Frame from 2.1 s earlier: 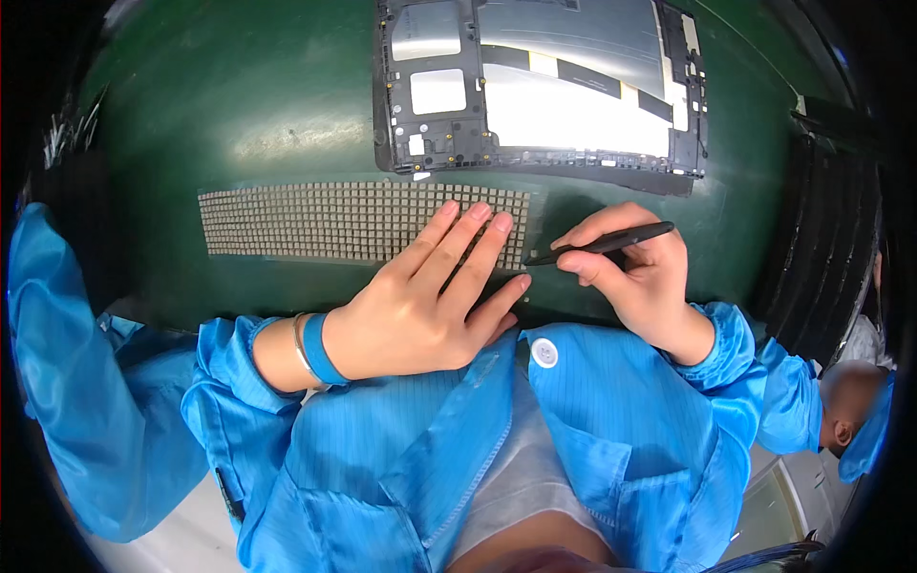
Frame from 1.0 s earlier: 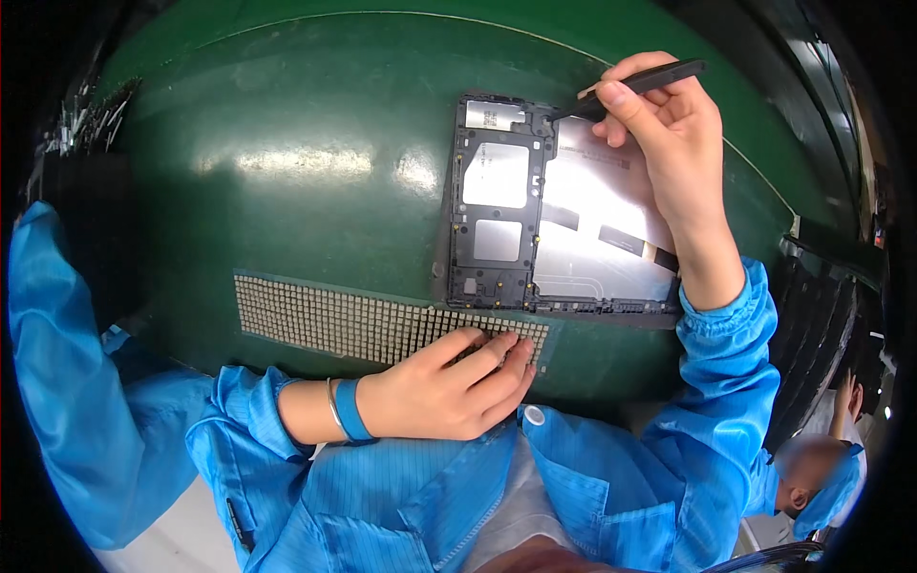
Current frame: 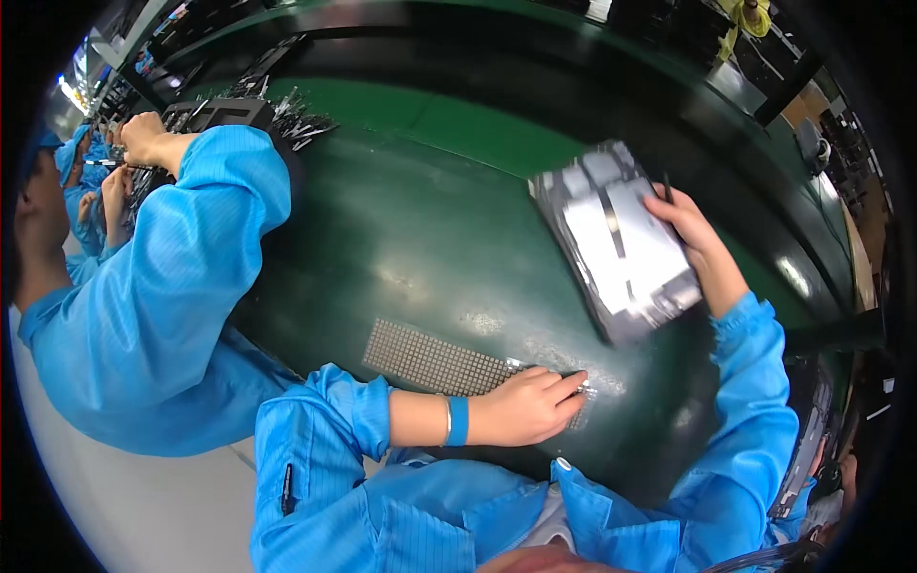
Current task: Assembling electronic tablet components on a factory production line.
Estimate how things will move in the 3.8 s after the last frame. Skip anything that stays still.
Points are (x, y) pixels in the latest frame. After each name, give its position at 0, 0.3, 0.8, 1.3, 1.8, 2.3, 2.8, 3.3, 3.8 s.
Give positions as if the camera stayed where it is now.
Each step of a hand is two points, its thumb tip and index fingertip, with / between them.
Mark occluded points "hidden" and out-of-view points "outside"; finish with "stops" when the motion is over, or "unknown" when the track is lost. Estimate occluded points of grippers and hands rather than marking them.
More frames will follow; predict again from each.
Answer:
black tweezers: (668, 193) (555, 92) (772, 388) (836, 488) (789, 394) (677, 273) (669, 429) (646, 424) (648, 427)
tablet frame with silver backplate: (613, 241) (502, 112) (476, 106) stops
tablet frame with silver backplate: hidden hidden hidden (846, 457) (836, 453) (623, 325) (609, 325) stops
left hand: (561, 418)/(582, 397) (557, 418)/(580, 398) (544, 410)/(567, 398) (548, 416)/(568, 408) (555, 426)/(579, 414) (560, 430)/(591, 414) (574, 449)/(594, 419) stops
right hand: (643, 201)/(634, 194) (542, 90)/(551, 103) (757, 385)/(778, 370) (825, 474)/(823, 489) (847, 468)/(847, 458) (656, 302)/(668, 283) (641, 429)/(648, 410) (626, 428)/(630, 412) (628, 430)/(633, 418)

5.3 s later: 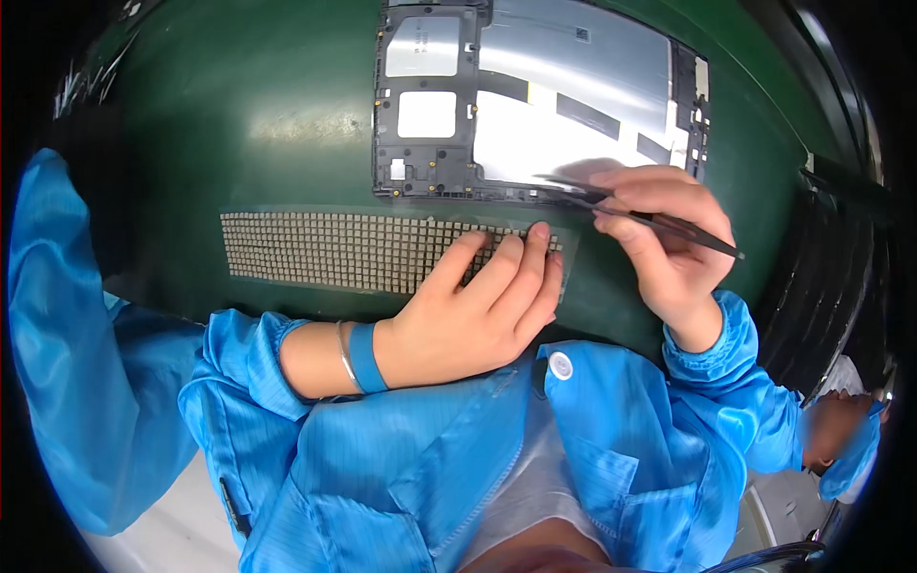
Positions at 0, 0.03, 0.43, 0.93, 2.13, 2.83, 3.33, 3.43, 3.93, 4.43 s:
black tweezers: (645, 218) (641, 222) (623, 235) (625, 237) (637, 252) (641, 210) (617, 278) (661, 216) (635, 262) (636, 255)
right hand: (587, 234)/(594, 205) (591, 232)/(601, 202) (572, 233)/(584, 207) (574, 231)/(586, 203) (604, 258)/(607, 241) (600, 214)/(605, 185) (587, 236)/(595, 212) (615, 228)/(628, 200) (601, 268)/(609, 245) (599, 265)/(605, 245)

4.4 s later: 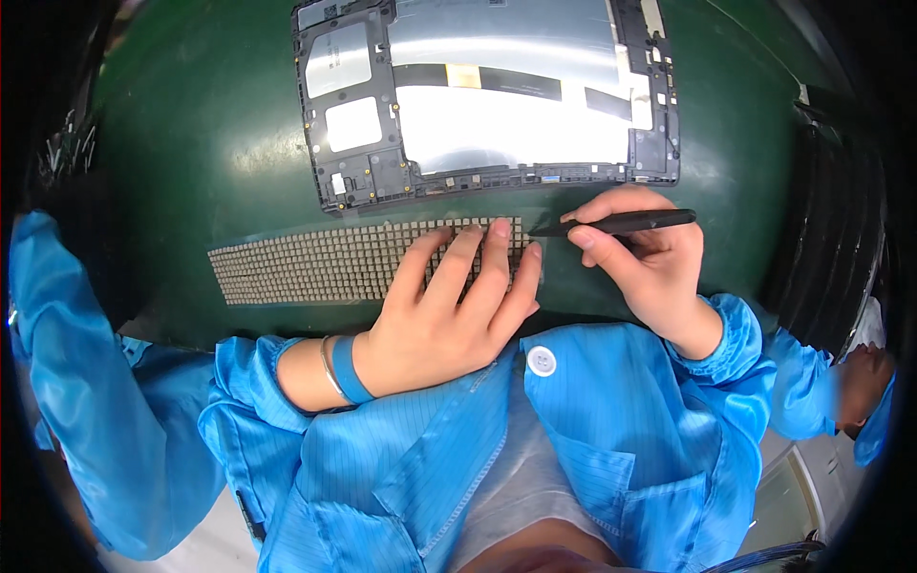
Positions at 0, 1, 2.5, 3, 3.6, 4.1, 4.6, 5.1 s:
black tweezers: (613, 223) (690, 175) (678, 247) (610, 235) (615, 230) (711, 183) (711, 191) (725, 209)
right hand: (574, 240)/(577, 218) (660, 178)/(663, 151) (628, 221)/(646, 201) (571, 251)/(575, 223) (584, 245)/(583, 223) (686, 187)/(688, 163) (676, 192)/(682, 168) (672, 204)/(688, 177)

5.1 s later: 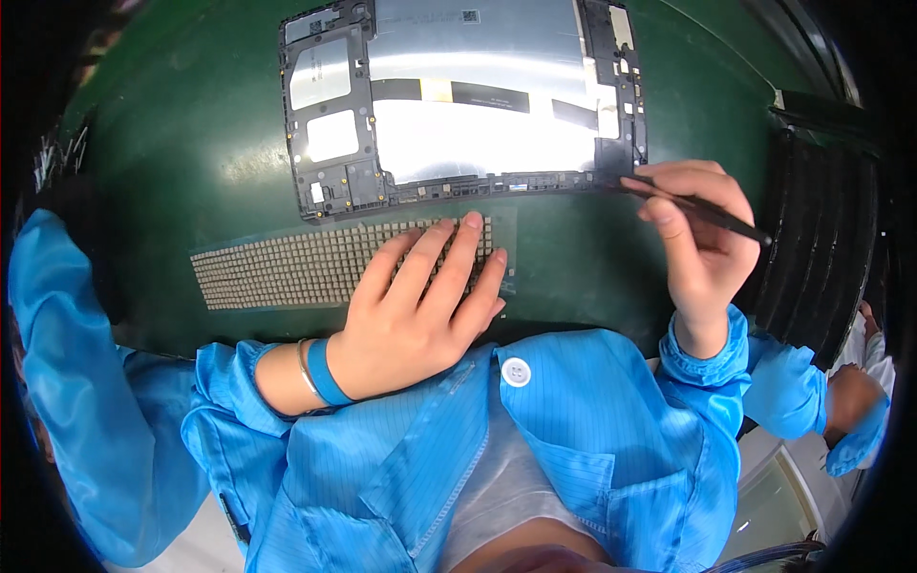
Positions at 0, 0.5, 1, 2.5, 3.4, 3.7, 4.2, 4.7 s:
black tweezers: (693, 208) (579, 233) (581, 238) outside hidden hidden hidden hidden
tablet frame with silver backplate: (464, 96) (464, 96) (464, 96) (464, 96) outside hidden hidden hidden
left hand: (481, 298)/(493, 255) (486, 301)/(487, 261) (490, 306)/(497, 267) (506, 298)/(503, 252) (503, 270)/(507, 216) (508, 277)/(521, 225) (488, 278)/(510, 240) (489, 277)/(514, 243)
right hand: (640, 206)/(655, 179) (545, 247)/(548, 222) (544, 255)/(543, 236) outside unknown

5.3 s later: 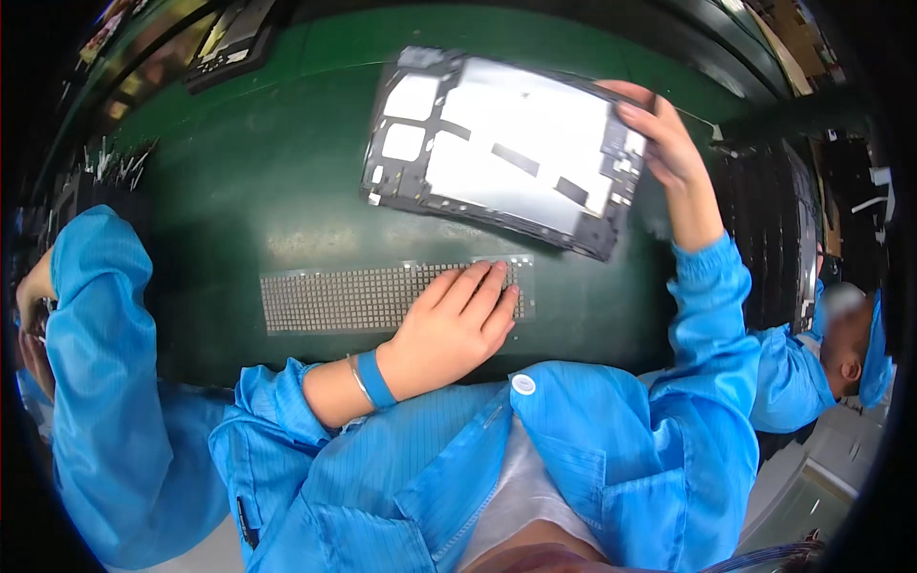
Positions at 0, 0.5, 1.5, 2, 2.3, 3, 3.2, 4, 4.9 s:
black tweezers: hidden (631, 224) (567, 269) (524, 194) (504, 197) (550, 256) (557, 265) (563, 275) (530, 223)
tablet frame with silver backplate: (504, 150) (457, 168) stops
left hand: (497, 320)/(511, 288) (493, 314)/(500, 288) (508, 330)/(506, 294) (505, 327)/(492, 296) stops
right hand: (626, 112)/(603, 90) (586, 206)/(577, 184) (542, 285)/(541, 270) (498, 216)/(494, 196) (477, 218)/(473, 196) (503, 268)/(504, 240) (532, 283)/(535, 262) (533, 290)/(538, 271) (486, 235)/(486, 216)

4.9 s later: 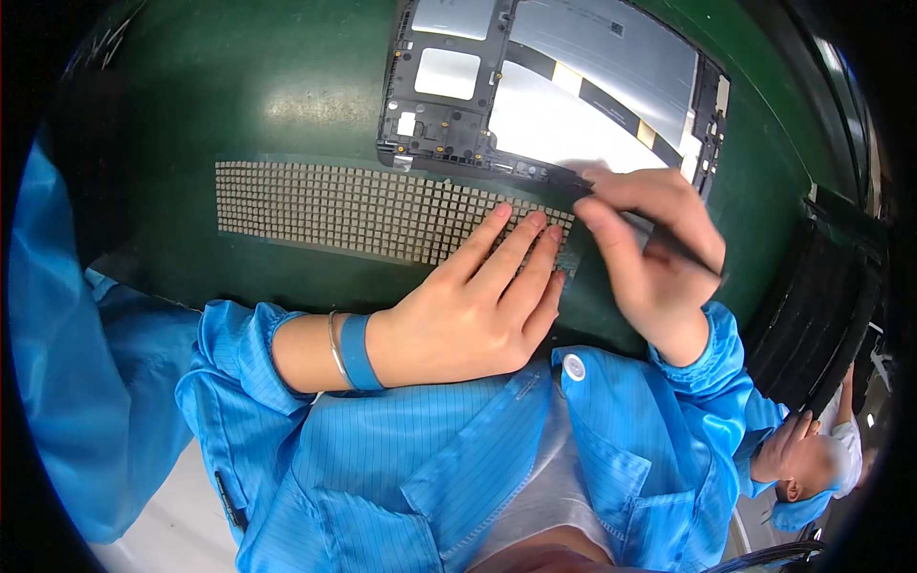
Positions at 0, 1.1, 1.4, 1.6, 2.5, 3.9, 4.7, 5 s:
black tweezers: (652, 229) (629, 267) (713, 238) (713, 223) (639, 276) (725, 246) (709, 280) (668, 281)
right hand: (583, 210)/(598, 191) (589, 279)/(598, 264) (678, 237)/(691, 221) (685, 221)/(697, 203) (604, 282)/(618, 261) (698, 234)/(711, 222) (666, 251)/(693, 242) (630, 279)/(644, 261)

